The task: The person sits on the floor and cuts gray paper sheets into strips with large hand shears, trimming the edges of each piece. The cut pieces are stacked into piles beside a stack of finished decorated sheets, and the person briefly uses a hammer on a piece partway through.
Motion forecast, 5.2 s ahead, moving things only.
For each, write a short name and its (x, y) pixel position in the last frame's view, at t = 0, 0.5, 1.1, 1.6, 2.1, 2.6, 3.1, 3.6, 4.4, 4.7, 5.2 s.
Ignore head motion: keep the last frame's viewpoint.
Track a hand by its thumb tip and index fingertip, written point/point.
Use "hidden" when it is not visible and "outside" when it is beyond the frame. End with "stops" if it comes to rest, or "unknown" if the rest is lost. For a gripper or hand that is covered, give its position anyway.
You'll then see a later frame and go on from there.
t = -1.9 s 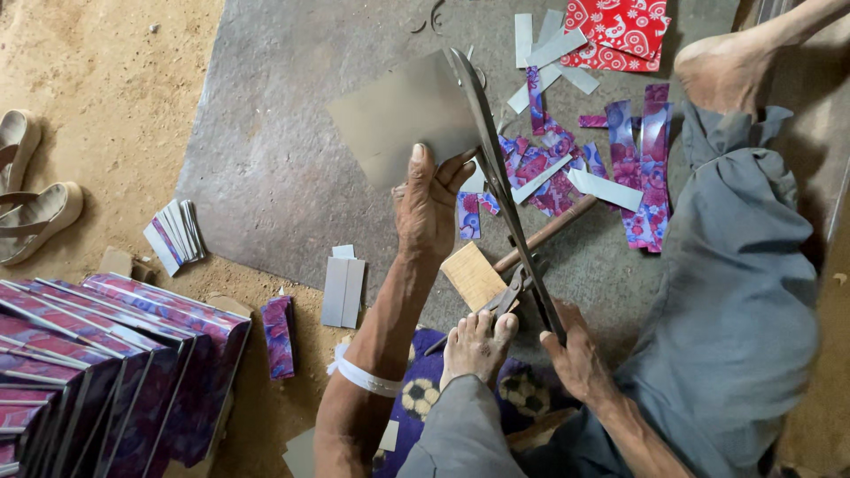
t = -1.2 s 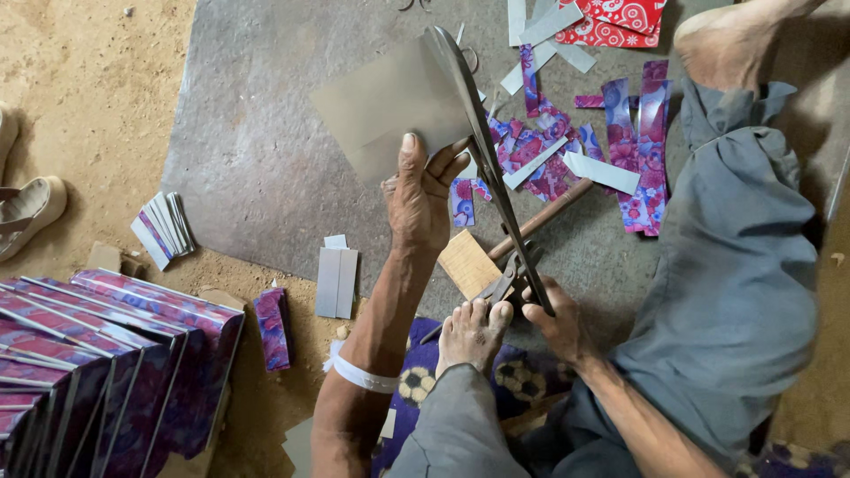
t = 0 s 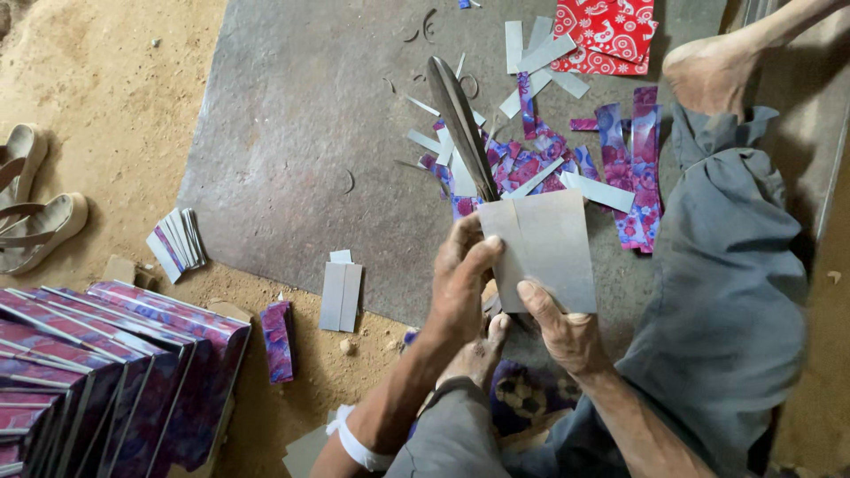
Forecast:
large metal shears: (478, 170) (482, 178) (483, 186) (480, 184) (478, 182) (479, 183) (481, 176) (481, 176) (481, 176) (481, 176) (488, 190)
gray sheet: (547, 252) (431, 18) (451, 81) (450, 91) (452, 89) (462, 135) (463, 159) (454, 160) (535, 255) (527, 252) (416, 80)
gray template strip: (501, 250) (393, 33) (412, 83) (414, 88) (414, 86) (435, 134) (394, 231) (370, 268) (517, 255) (512, 253) (396, 81)
left hand: (499, 247)/(500, 216) (365, 12)/outside (420, 92)/(370, 56) (423, 95)/(375, 59) (426, 102)/(375, 65) (442, 142)/(399, 107) (413, 236)/(384, 222) (368, 263)/(364, 254) (511, 260)/(497, 222) (505, 265)/(482, 223) (387, 101)/(338, 49)
right hand: (525, 293)/(522, 279) (521, 309)/(529, 297) (534, 332)/(541, 295) (520, 313)/(520, 301) (515, 305)/(515, 291) (509, 306)/(512, 302) (538, 272)/(542, 257) (462, 192)/(477, 154) (554, 293)/(558, 253) (537, 315)/(559, 248) (521, 315)/(537, 284)

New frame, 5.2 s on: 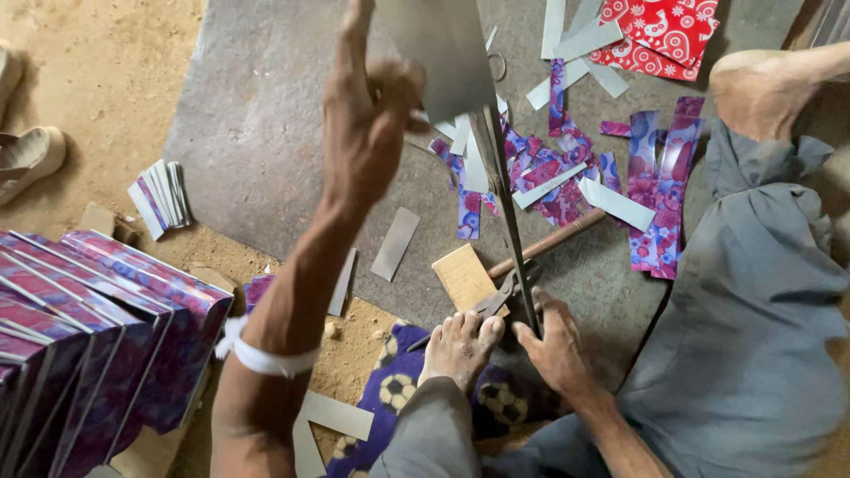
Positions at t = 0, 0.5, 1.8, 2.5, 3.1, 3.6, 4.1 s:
gray sheet: (441, 56) (442, 75) (447, 91) (461, 134) (487, 139) (487, 139) hidden
gray template strip: (418, 56) (426, 73) (441, 89) (455, 132) (434, 142) (398, 243) (379, 241)
left hand: (405, 79)/(354, 7) (419, 90)/(382, 24) (435, 102)/(398, 34) (453, 158)/(422, 101) (420, 175)/(412, 131) (407, 263)/(380, 245) (389, 259)/(365, 239)
right hand: (516, 319)/(538, 289) (527, 335)/(534, 300) (511, 313)/(513, 308) (514, 325)/(517, 309) (505, 317)/(512, 316) (488, 171)/(490, 119) (459, 159)/(474, 85)

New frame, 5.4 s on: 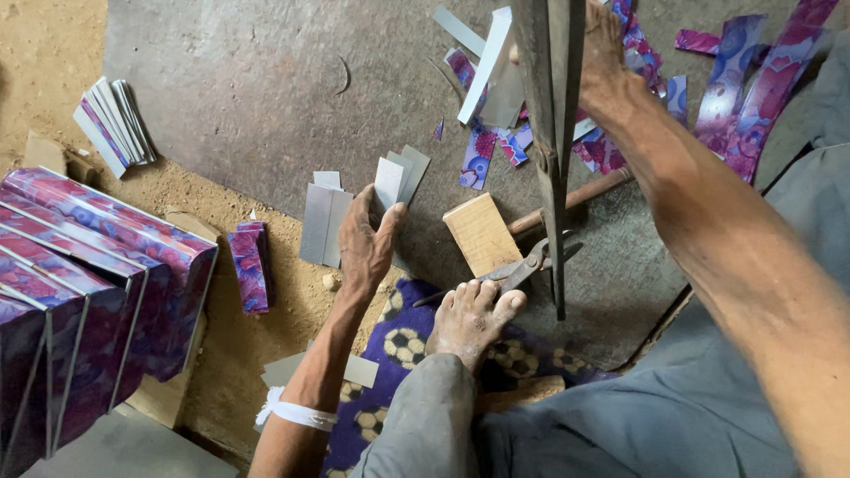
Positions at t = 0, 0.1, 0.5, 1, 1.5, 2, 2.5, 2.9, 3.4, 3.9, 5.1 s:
gray sheet: hidden hidden (696, 94) (562, 259) (475, 255) (484, 287) (470, 255) (495, 255) (480, 268) (467, 259) (405, 187)
gray template strip: (388, 185) (388, 182) (376, 186) (531, 279) (421, 232) (423, 234) (447, 246) (484, 254) (471, 266) (462, 257) hidden
gray cut strip: (400, 175) (400, 172) (420, 208) stops
left hand: (401, 205)/(370, 185) (402, 204)/(372, 184) (408, 202)/(403, 178) (546, 306)/(530, 245) (455, 267)/(442, 194) (457, 264)/(460, 197) (444, 247)/(476, 214) (479, 261)/(501, 222) (458, 252)/(457, 191) (445, 245)/(443, 190) (406, 201)/(369, 171)
right hand: (505, 43)/(527, 29) (518, 29)/(538, 14) (755, 39)/(744, 31) (600, 285)/(586, 217) (486, 331)/(506, 278) (489, 369)/(499, 306) (480, 314)/(494, 274) (481, 311)/(500, 270) (490, 343)/(498, 302) (482, 338)/(491, 287) (491, 307)/(496, 274)

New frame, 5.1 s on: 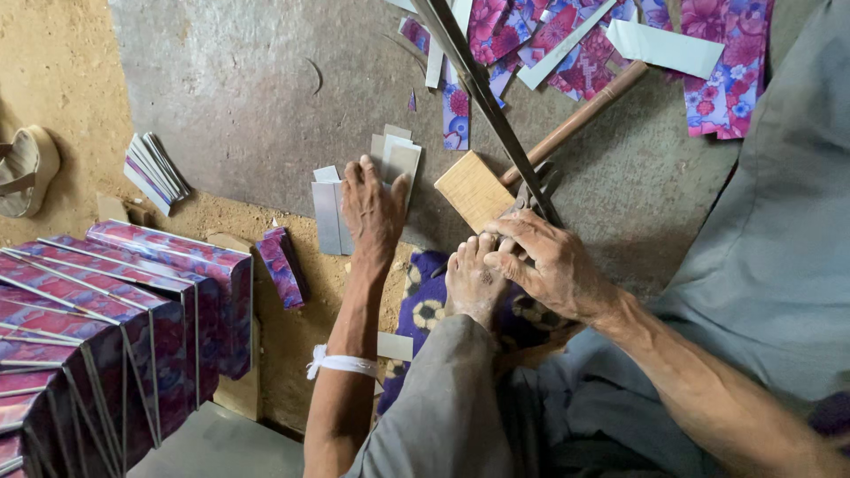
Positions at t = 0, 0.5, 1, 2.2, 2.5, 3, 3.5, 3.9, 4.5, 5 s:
large metal shears: (474, 82) (474, 82) (474, 82) (474, 82) (474, 82) (474, 82) (474, 82) (474, 82) (474, 82) (478, 64)
gray sheet: (401, 166) (408, 162) (400, 168) (496, 222) (499, 234) (457, 220) (471, 213) (473, 186) (482, 193) (430, 121)
left hand: (406, 179)/(366, 159) (422, 186)/(391, 167) (408, 186)/(381, 172) (472, 236)/(483, 213) (471, 239)/(489, 220) (444, 215)/(410, 165) (480, 211)/(446, 163) (477, 207)/(440, 158) (479, 200)/(447, 148) (427, 140)/(373, 85)
right hand: (492, 259)/(492, 226) (492, 255)/(489, 225) (490, 254)/(488, 226) (501, 241)/(519, 183) (514, 243)/(520, 230) (493, 301)/(493, 260) (501, 258)/(500, 232) (508, 236)/(508, 213) (505, 264)/(509, 209) (548, 240)/(571, 189)

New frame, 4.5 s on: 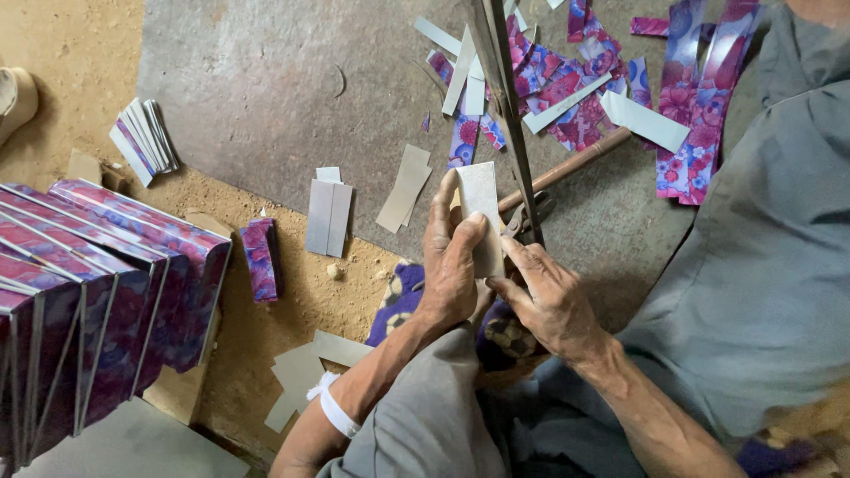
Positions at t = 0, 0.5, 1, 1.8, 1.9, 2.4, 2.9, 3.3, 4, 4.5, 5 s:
large metal shears: (505, 106) (503, 101) (507, 93) (514, 107) (513, 105) (515, 106) (516, 105) (516, 103) (521, 112) stops
gray sheet: (481, 216) (449, 142) outside outside outside outside outside outside (473, 22) (475, 16) (472, 11)
left hand: (477, 222)/(454, 172) (444, 158)/(403, 101) outside outside outside outside outside outside (471, 31)/outside (473, 29)/outside (469, 23)/outside
right hand: (492, 285)/(505, 233) (531, 271)/(557, 227) (535, 262)/(542, 233) (537, 271)/(553, 233) (537, 273)/(553, 235) (535, 271)/(552, 234) (534, 261)/(535, 240) (532, 250)/(532, 240) (541, 282)/(559, 240) (536, 267)/(539, 246) (539, 247)/(537, 233)

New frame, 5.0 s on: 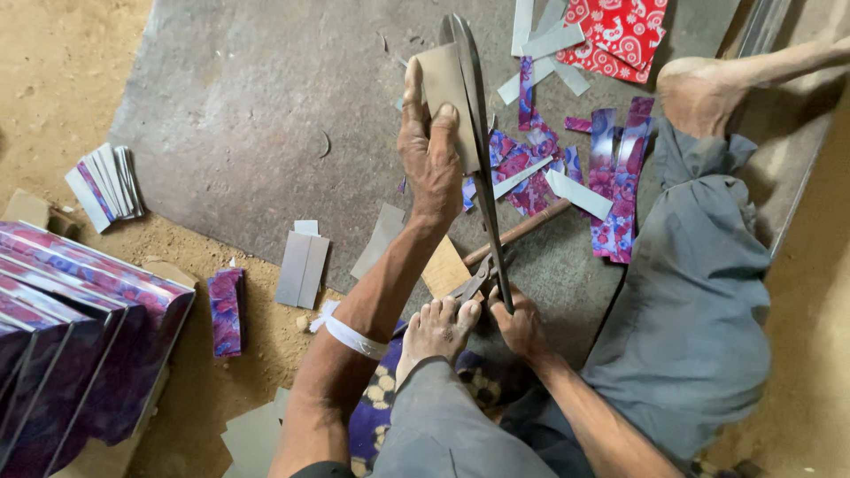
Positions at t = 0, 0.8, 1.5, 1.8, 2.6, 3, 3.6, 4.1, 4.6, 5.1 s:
large metal shears: (483, 179) (489, 200) (486, 188) (484, 186) (486, 181) (486, 188) stops
gray sheet: (449, 106) (461, 159) (467, 185) (463, 178) (433, 208) (437, 266) (460, 336) (464, 365) (471, 306) (612, 361)
gray template strip: hidden hidden hidden hidden (409, 185) (425, 221) (447, 274) (465, 316) hidden hidden
left hand: (447, 114)/(412, 62) (459, 164)/(431, 123) (464, 186)/(452, 149) (462, 175)/(457, 140) (426, 203)/(443, 192) (437, 268)/(447, 257) (463, 330)/(455, 334) (461, 337)/(467, 326) (442, 325)/(434, 294) (616, 371)/(592, 368)
right hand: (495, 300)/(493, 288) (501, 324)/(501, 293) (531, 386)/(524, 354) (531, 384)/(525, 348) (523, 361)/(524, 330) (529, 319)/(535, 287) (492, 327)/(493, 295) (498, 341)/(491, 326) (526, 340)/(521, 329) (593, 440)/(590, 417)

